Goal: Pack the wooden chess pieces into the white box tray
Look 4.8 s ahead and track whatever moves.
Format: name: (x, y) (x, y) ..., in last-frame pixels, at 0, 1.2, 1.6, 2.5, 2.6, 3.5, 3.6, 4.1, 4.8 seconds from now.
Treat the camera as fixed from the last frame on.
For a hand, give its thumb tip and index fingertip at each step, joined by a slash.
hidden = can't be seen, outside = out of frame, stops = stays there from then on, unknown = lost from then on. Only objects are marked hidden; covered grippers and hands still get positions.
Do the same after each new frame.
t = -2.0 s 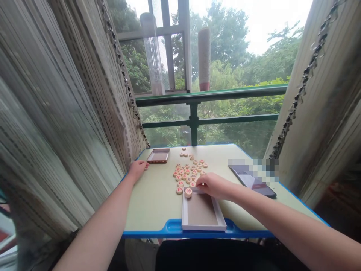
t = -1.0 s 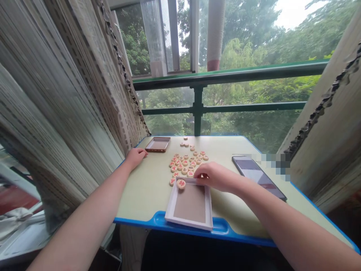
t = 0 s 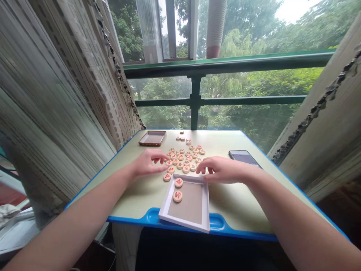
white box tray: (186, 202) (193, 199) (194, 197) stops
wooden chess piece with red 帥: (178, 196) (182, 191) (182, 191) (187, 179) (186, 178) (178, 176) stops
left hand: (167, 166)/(169, 162) (175, 170)/(172, 174) (176, 173)/(178, 173) (180, 178)/(179, 177) (177, 172)/(179, 172) (172, 169)/(178, 172) (168, 170)/(178, 174) (166, 166)/(177, 169) (165, 162)/(175, 165)
right hand: (208, 178)/(199, 177) (185, 194)/(182, 193) (185, 193)/(187, 193) (186, 182)/(187, 178) (185, 181)/(186, 178) (179, 180)/(177, 176) (178, 179)/(177, 177) (178, 180)/(175, 173) (180, 180)/(178, 175)

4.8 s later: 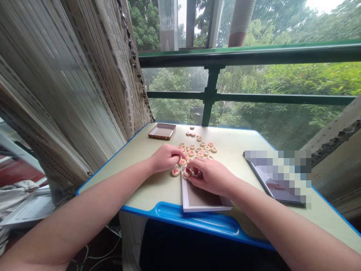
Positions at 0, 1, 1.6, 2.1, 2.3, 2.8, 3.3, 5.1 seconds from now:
white box tray: (204, 194) (204, 191) (214, 193) (213, 200) (213, 200) (213, 199) (209, 198) (210, 199)
wooden chess piece with red 帥: (188, 172) (186, 171) (186, 171) (204, 185) (203, 184) (194, 176) stops
round wooden chess piece: (191, 176) (191, 176) (191, 176) (202, 177) (202, 174) hidden hidden hidden
left hand: (176, 157)/(185, 160) (176, 162)/(179, 164) (179, 155)/(173, 159) (196, 177)/(197, 177) (195, 175)/(194, 176) (189, 170)/(188, 173) (188, 167)/(187, 173) (173, 142)/(173, 143)
right hand: (190, 176)/(188, 171) (200, 172)/(193, 166) (207, 169)/(205, 171) (208, 186)/(212, 187) (207, 185)/(210, 187) (199, 175)/(201, 173) (193, 176)/(195, 174) (231, 140)/(224, 143)

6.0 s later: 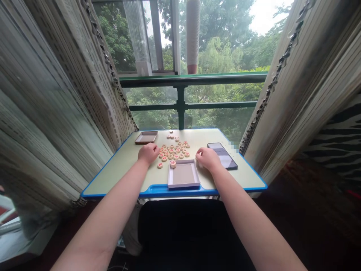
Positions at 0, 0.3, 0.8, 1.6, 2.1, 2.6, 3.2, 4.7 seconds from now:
wooden chess piece with red 相: (197, 157) (196, 157) (194, 154) (193, 153) (188, 150) (179, 160) (176, 171) (175, 170)
left hand: (157, 147)/(156, 151) (155, 146)/(155, 151) (157, 146)/(156, 151) (155, 147)/(156, 150) (157, 148)/(157, 152) (166, 139)/(164, 145) (167, 155)/(163, 159) (168, 166)/(169, 164)
right hand: (199, 154)/(197, 155) (199, 154)/(196, 154) (197, 152)/(196, 152) (195, 153)/(195, 153) (188, 151)/(188, 150) (181, 161)/(177, 161) (182, 172)/(178, 174) (178, 167)/(175, 172)

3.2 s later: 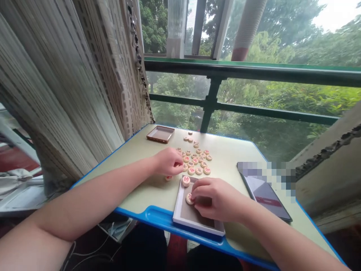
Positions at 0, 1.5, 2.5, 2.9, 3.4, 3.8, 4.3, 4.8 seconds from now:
left hand: (182, 167)/(176, 172) (181, 185)/(182, 181) (181, 185)/(182, 181) (181, 177)/(183, 178) (186, 180)/(182, 179) (185, 175)/(182, 176) (169, 151)/(179, 141) (170, 152)/(177, 151)
right hand: (199, 203)/(193, 204) (194, 193)/(189, 198) (190, 196)/(186, 196) (196, 182)/(193, 184) (193, 185)/(186, 184) (200, 172)/(197, 174) (203, 159)/(204, 153) (210, 159)/(206, 157)

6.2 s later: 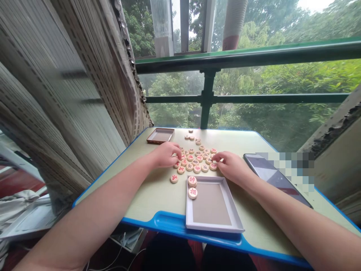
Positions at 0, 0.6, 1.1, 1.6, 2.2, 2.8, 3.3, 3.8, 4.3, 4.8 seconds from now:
left hand: (174, 158)/(180, 161) (185, 160)/(195, 163) (180, 157)/(191, 159) (181, 156)/(190, 159) (181, 150)/(189, 150) (175, 133)/(181, 136) (178, 135)/(181, 136) (181, 142)/(180, 143) (175, 146)/(176, 148) (171, 141)/(174, 142)
right hand: (221, 162)/(212, 162) (215, 154)/(210, 153) (224, 159)/(215, 154) (216, 160)/(215, 158) (222, 159)/(215, 153) (191, 138)/(191, 133) (184, 134)/(183, 137) (182, 142)/(181, 141) (188, 138)/(185, 139) unknown

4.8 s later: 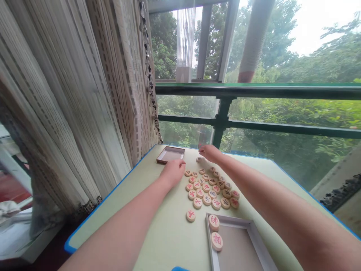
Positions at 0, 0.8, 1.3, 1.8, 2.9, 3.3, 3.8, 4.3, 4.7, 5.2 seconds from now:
left hand: (184, 165)/(187, 165) (191, 171)/(193, 172) (188, 170)/(189, 171) (196, 174)/(197, 175) (195, 182)/(195, 178) (195, 182)/(192, 178) (193, 185)/(195, 178) (192, 179)/(191, 176) stops

